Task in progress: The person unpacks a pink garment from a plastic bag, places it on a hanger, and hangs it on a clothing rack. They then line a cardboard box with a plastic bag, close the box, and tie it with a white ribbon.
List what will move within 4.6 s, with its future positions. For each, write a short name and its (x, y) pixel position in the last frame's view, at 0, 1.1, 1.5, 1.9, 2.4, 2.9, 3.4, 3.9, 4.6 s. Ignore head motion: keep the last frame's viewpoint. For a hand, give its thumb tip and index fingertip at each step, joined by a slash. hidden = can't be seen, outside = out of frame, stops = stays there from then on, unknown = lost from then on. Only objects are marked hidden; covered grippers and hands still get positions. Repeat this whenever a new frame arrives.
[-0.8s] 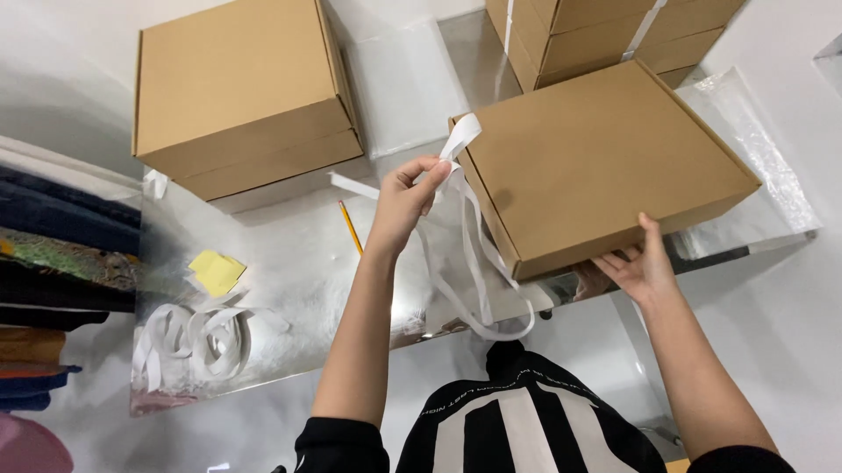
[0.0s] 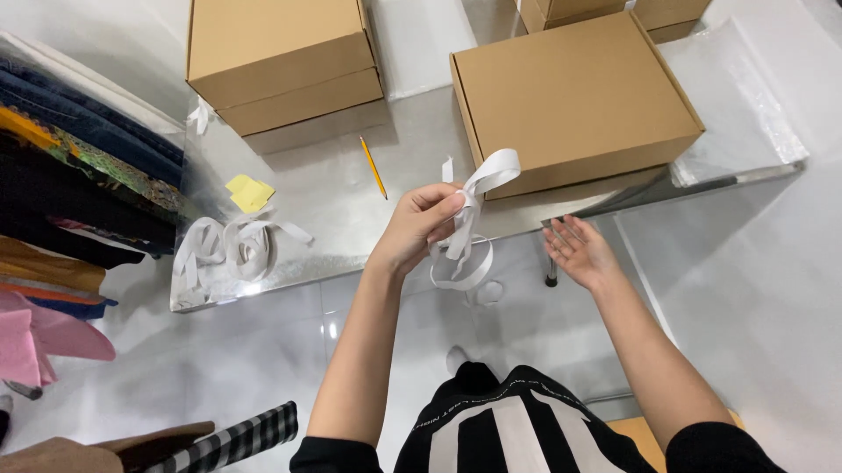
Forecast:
long white ribbon: (468, 223) outside outside outside outside outside outside outside outside
left hand: (463, 197)/(467, 203) (790, 472)/(786, 454) (796, 455)/(781, 432) (802, 471)/(801, 454) (747, 471)/(763, 442) outside outside outside outside
right hand: (575, 219)/(567, 219) outside/(770, 448) outside/(823, 452) (801, 457)/(779, 439) outside outside/(749, 429) outside/(680, 461) outside outside

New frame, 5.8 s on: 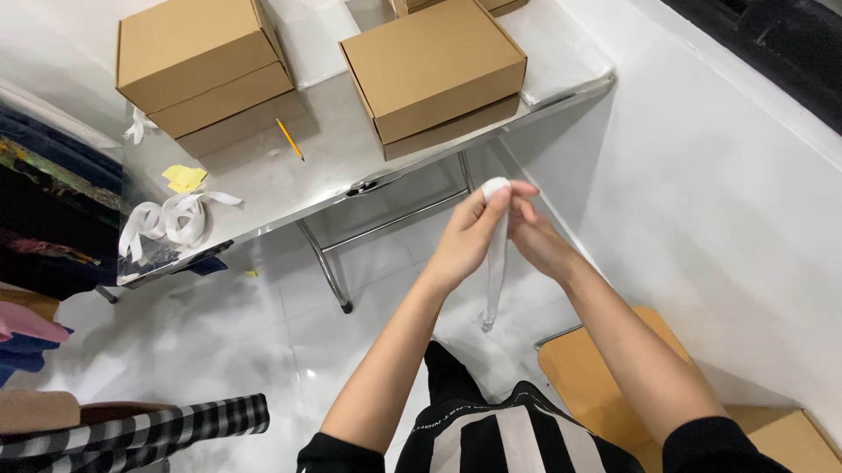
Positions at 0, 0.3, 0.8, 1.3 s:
long white ribbon: (497, 236) (471, 221) (492, 239) (490, 225)
left hand: (511, 190)/(530, 178) (451, 165)/(463, 145) (428, 192)/(487, 202) (499, 224)/(522, 218)
right hand: (510, 194)/(481, 203) (487, 228)/(467, 250) (481, 222)/(467, 214) (504, 165)/(456, 184)

